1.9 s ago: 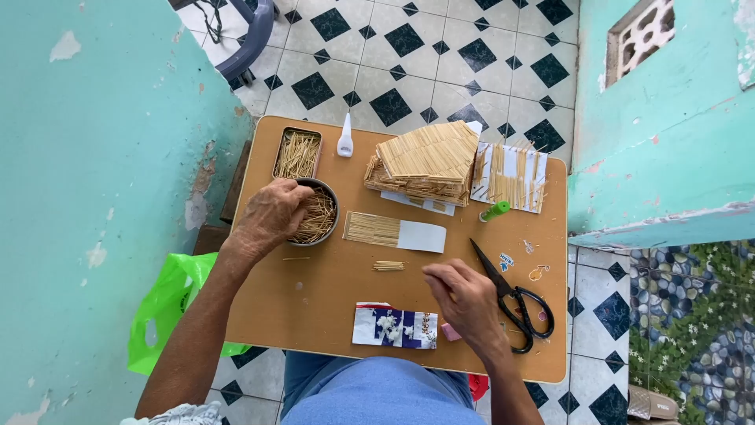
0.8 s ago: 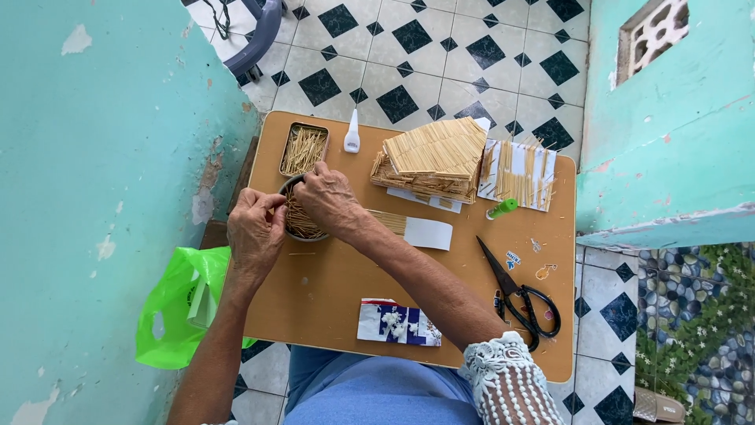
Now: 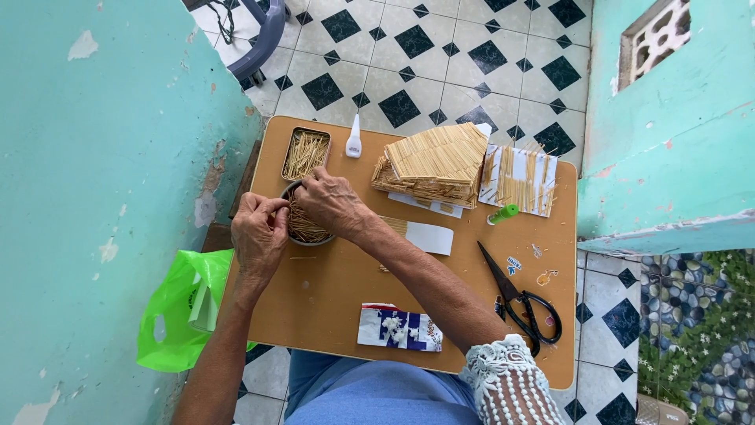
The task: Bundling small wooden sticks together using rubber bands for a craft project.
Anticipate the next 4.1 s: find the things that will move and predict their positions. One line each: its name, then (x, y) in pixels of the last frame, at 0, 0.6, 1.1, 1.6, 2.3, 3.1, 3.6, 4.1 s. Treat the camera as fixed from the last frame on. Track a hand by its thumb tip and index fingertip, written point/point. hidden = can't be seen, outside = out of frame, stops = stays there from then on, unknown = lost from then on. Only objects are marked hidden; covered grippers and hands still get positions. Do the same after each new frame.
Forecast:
left hand: (285, 207)/(286, 203) (284, 207)/(286, 203) (281, 205)/(285, 201) (277, 208)/(286, 201) (275, 210)/(287, 202) (281, 218)/(282, 186) (300, 203)/(293, 181) (303, 197)/(299, 187)

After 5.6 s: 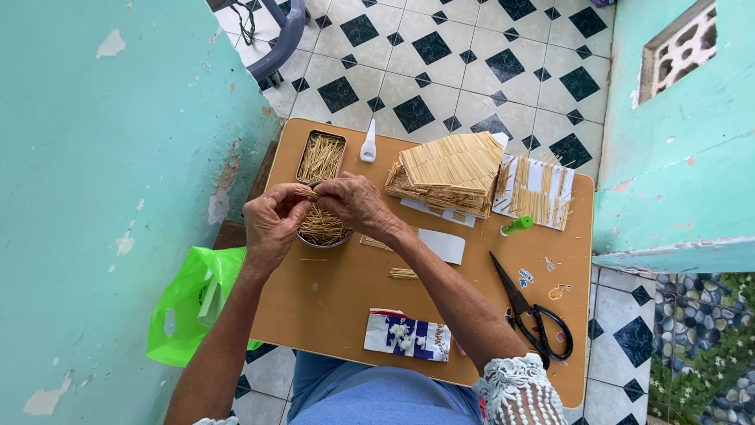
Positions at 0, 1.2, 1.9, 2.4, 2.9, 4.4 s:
small bundle of thin wooden sticks: (309, 194) (307, 186) (430, 281) (448, 296) (449, 298) (455, 309)
left hand: (314, 198)/(310, 188) (300, 182)/(304, 175) (441, 284)/(442, 279) (454, 296)/(454, 293) (453, 299)/(459, 289) (458, 308)/(459, 306)
right hand: (318, 201)/(316, 199) (304, 191)/(301, 191) (423, 286)/(429, 297) (446, 296)/(445, 298) (446, 303)/(448, 301) (448, 306)/(452, 313)

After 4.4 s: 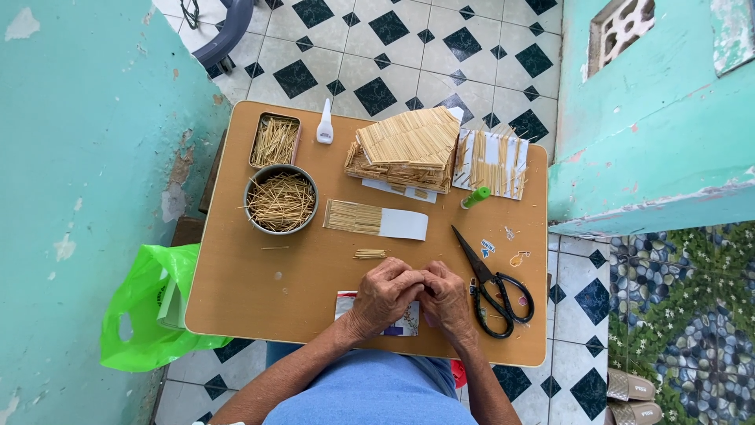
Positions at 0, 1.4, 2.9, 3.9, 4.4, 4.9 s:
small bundle of thin wooden sticks: (421, 283) (423, 265) (395, 265) (394, 249) stops
left hand: (423, 281)/(424, 279) (414, 276)/(413, 281) (393, 281)/(400, 282) (396, 266)/(402, 269) (394, 263)/(398, 270) (399, 263)/(404, 266)
right hand: (414, 281)/(418, 288) (403, 272)/(401, 264) (404, 275)/(399, 258) (395, 252)/(399, 257) (394, 254)/(402, 257) (392, 254)/(391, 253)

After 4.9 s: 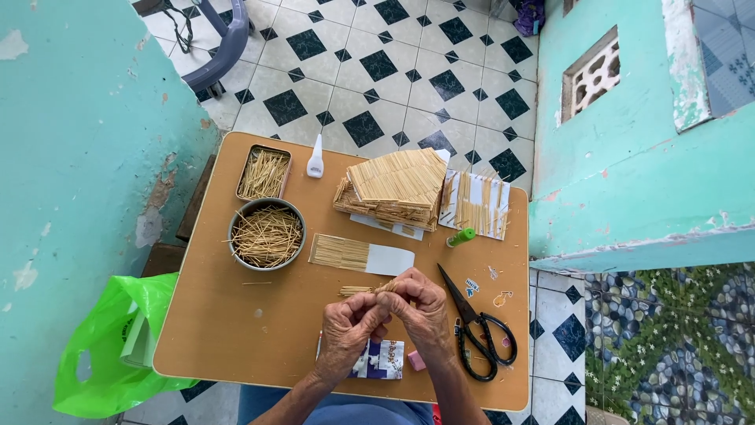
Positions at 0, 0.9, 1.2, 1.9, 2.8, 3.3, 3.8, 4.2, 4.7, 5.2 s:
small bundle of thin wooden sticks: (385, 289) (389, 293) (399, 299) (392, 306) (435, 329) (495, 293) (474, 277) (454, 278) (464, 305) (459, 304)
left hand: (387, 306)/(391, 309) (386, 305)/(391, 293) (401, 302)/(404, 290) (383, 308)/(388, 310) (433, 328)/(431, 340) (485, 291)/(481, 302) (464, 281)/(464, 292) (443, 281)/(444, 298) (463, 311)/(462, 328) (454, 311)/(455, 319)
right hand: (380, 297)/(380, 295) (393, 295)/(388, 296) (388, 305)/(395, 302) (395, 309)/(408, 319) (441, 329)/(443, 346) (516, 299)/(517, 283) (525, 298)/(519, 291) (546, 293)/(541, 285) (463, 304)/(461, 307) (465, 302)/(458, 306)

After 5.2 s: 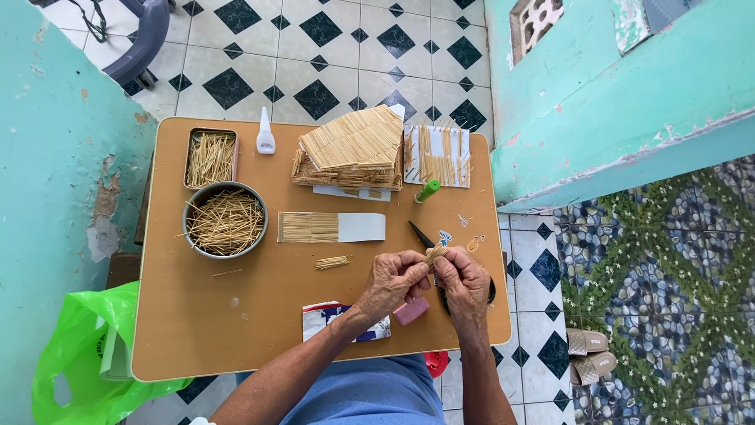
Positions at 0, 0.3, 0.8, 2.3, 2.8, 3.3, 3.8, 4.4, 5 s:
small bundle of thin wooden sticks: (433, 255) (434, 253) (427, 252) (413, 257) (413, 257) (403, 257) (380, 274) (390, 265) (390, 269)
thin wooden stick: hidden hidden hidden hidden hidden (375, 265) (367, 286) (298, 285) (232, 271)
left hand: (429, 262)/(432, 270) (432, 266)/(432, 272) (425, 266)/(426, 269) (398, 274)/(395, 278) (387, 284)/(385, 287) (365, 281)/(368, 288) (367, 294)/(363, 301) (280, 297)/(281, 294) (211, 275)/(214, 278)
right hand: (437, 251)/(432, 256) (425, 253)/(424, 254) (418, 252)/(413, 249) (409, 250)/(407, 250) (413, 246)/(411, 246) (403, 253)/(393, 260) (375, 277)/(367, 276) (393, 259)/(385, 263) (388, 264)/(385, 263)

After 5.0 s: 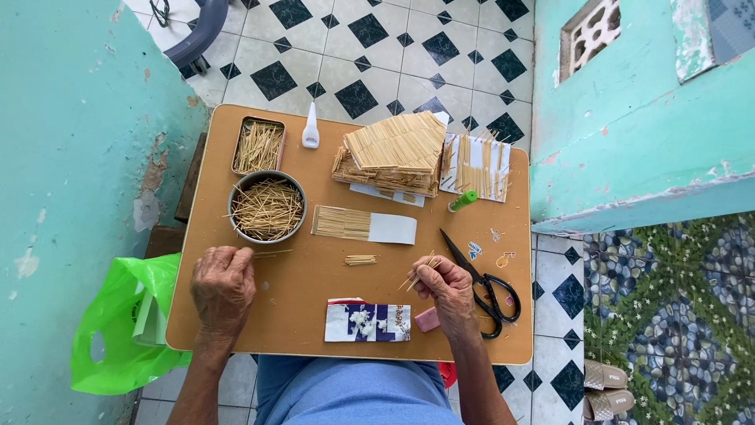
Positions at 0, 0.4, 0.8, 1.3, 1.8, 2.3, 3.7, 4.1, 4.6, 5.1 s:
small bundle of thin wooden sticks: (419, 272) (417, 268) (419, 266) (415, 265) (412, 273) (412, 277) (409, 284) (413, 291) (430, 273) (432, 261)
left hand: (247, 255)/(250, 258) (243, 252)/(245, 243) (410, 281)/(411, 266) (414, 280)/(414, 282) (413, 280)/(411, 283) (417, 284)/(418, 293) (407, 293)/(416, 296) (414, 298)/(420, 300) (423, 281)/(423, 297) (435, 267)/(442, 269)
right hand: (418, 267)/(415, 265) (415, 264)/(412, 262) (414, 269)/(407, 266) (407, 266)/(405, 262) (404, 270)/(402, 267) (414, 281)/(408, 270) (411, 286)/(407, 280) (415, 294)/(410, 287) (425, 279)/(420, 274) (439, 264)/(432, 260)

